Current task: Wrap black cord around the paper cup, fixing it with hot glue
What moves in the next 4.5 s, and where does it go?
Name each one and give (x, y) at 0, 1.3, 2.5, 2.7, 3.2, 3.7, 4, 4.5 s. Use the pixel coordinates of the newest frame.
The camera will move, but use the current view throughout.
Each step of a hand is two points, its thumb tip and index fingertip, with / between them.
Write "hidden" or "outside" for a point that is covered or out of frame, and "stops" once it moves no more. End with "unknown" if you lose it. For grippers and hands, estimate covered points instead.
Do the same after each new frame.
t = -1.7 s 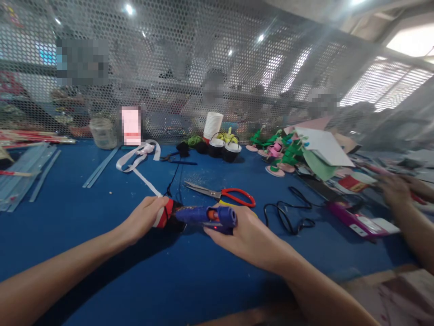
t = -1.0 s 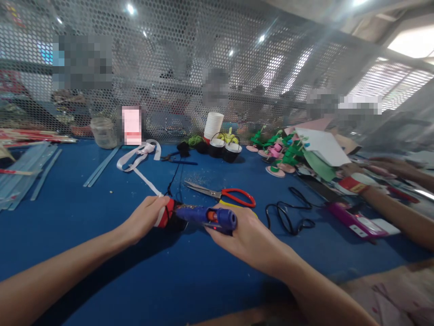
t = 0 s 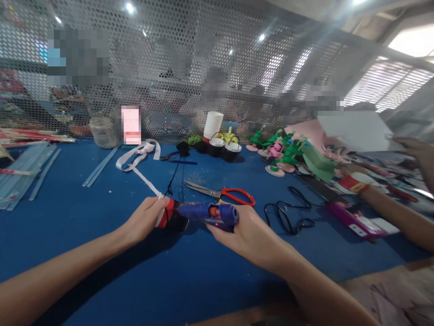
blue hot glue gun: (209, 214) (211, 210) (208, 224) (207, 226) (212, 214) (214, 210) (214, 211) (205, 227)
right hand: (215, 225)/(223, 231) (216, 223)/(220, 229) (215, 232)/(220, 238) (216, 235)/(218, 239) (216, 223)/(221, 229) (215, 220)/(218, 225) (216, 223)/(221, 226) (216, 235)/(221, 241)

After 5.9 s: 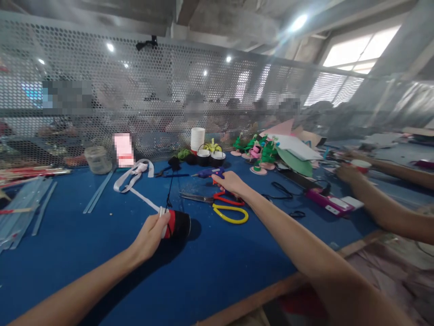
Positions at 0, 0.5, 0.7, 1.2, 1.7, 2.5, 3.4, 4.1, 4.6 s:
red and white paper cup wrapped in black: (175, 224) (176, 226) (177, 228) (191, 252) (184, 234) (184, 236) (191, 244) (192, 241) (191, 240)
blue hot glue gun: (216, 175) (216, 184) stops
black wrapping cord: (169, 192) (169, 192) (168, 200) (187, 197) (190, 200) (195, 205) (196, 210) (194, 209) (195, 201)
left hand: (170, 212)/(171, 230) (173, 212)/(171, 231) (173, 214)/(170, 233) (188, 235)/(180, 261) (180, 223)/(175, 244) (183, 222)/(182, 233) (189, 230)/(185, 246) (191, 233)/(187, 250) (189, 232)/(184, 247)
right hand: (212, 177)/(217, 186) (178, 182)/(184, 192) (167, 186)/(171, 193) (182, 164)/(181, 166) (182, 198)/(187, 220) (192, 196)/(192, 203) (191, 197)/(195, 205) (188, 207)/(193, 215) (183, 216)/(192, 225)

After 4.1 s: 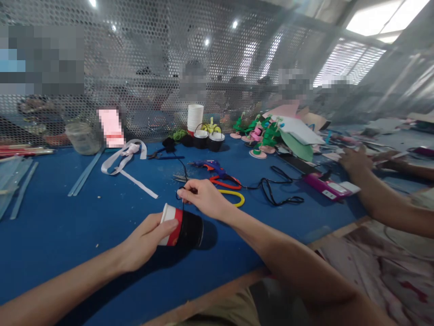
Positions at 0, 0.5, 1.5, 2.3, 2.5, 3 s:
red and white paper cup wrapped in black: (181, 227) (180, 226) (167, 207) (164, 212) (169, 214) (174, 225)
black wrapping cord: (184, 195) (185, 186) (179, 173) (179, 173) (179, 173) (180, 190)
right hand: (178, 191)/(184, 199) (173, 201)/(183, 209) (172, 213)/(171, 188) (168, 231)/(167, 199) (167, 223)/(162, 198) (180, 185)/(176, 187)

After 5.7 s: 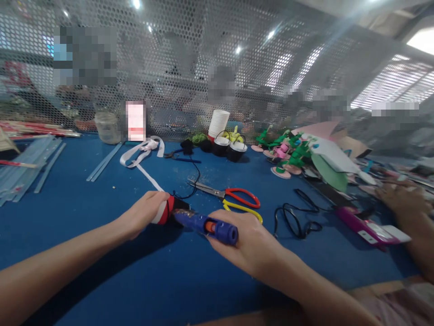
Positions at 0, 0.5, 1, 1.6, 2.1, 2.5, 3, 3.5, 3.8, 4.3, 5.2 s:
blue hot glue gun: (205, 225) (210, 221) (213, 218) (218, 211) (220, 203) (219, 200) (220, 207) (212, 222) (208, 227) (215, 216) (220, 197)
right hand: (214, 238)/(207, 233) (213, 228)/(217, 234) (214, 224)/(223, 232) (217, 221)/(222, 227) (218, 216)/(224, 220) (219, 215)/(224, 219) (217, 218)/(224, 222) (216, 228)/(222, 234) (217, 237)/(215, 237) (216, 226)/(221, 231) (217, 210)/(223, 219)

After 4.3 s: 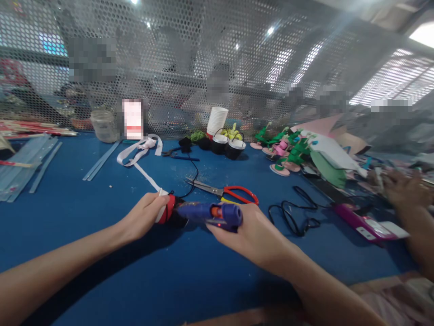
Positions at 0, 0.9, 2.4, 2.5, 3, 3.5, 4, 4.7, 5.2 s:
red and white paper cup wrapped in black: (172, 209) (175, 212) (175, 213) (176, 214) (176, 211) (175, 211) (179, 216) (179, 222) (177, 224)
blue hot glue gun: (211, 215) (216, 196) (217, 197) (220, 198) (236, 164) (230, 174) (243, 179) stops
black wrapping cord: (196, 177) (196, 177) (196, 177) (196, 177) (196, 177) (196, 177) (196, 178) (192, 195) (198, 200)
left hand: (171, 197)/(168, 213) (170, 201)/(161, 216) (171, 202)/(161, 217) (171, 202)/(161, 217) (171, 200)/(160, 216) (171, 200)/(162, 217) (175, 212)/(164, 230) (177, 204)/(170, 220) (179, 205)/(179, 216)
right hand: (213, 224)/(218, 230) (214, 209)/(220, 218) (215, 212)/(221, 218) (215, 213)/(220, 218) (232, 174)/(234, 174) (230, 169)/(234, 177) (178, 183)/(176, 212) (191, 185)/(193, 193) (199, 180)/(202, 191)

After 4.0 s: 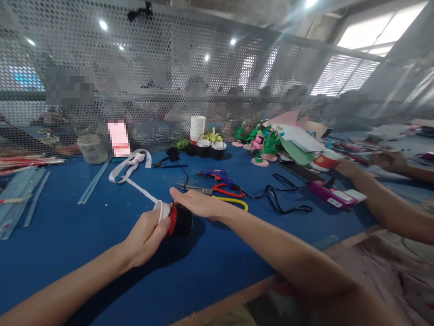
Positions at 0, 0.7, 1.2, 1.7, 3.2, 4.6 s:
red and white paper cup wrapped in black: (175, 219) (176, 225) (175, 227) (176, 228) (184, 230) (177, 212)
black wrapping cord: (185, 183) (183, 198) (188, 201) (188, 202) (182, 195) (178, 186)
left hand: (171, 216)/(163, 234) (172, 209)/(168, 225) (174, 210)/(175, 220) (175, 211)/(175, 221) (179, 222)/(174, 241) (173, 217)/(173, 230)
right hand: (170, 190)/(173, 217) (180, 190)/(183, 196) (186, 184)/(191, 193) (188, 183)/(191, 191) (179, 198)/(184, 205) (183, 191)/(181, 207)

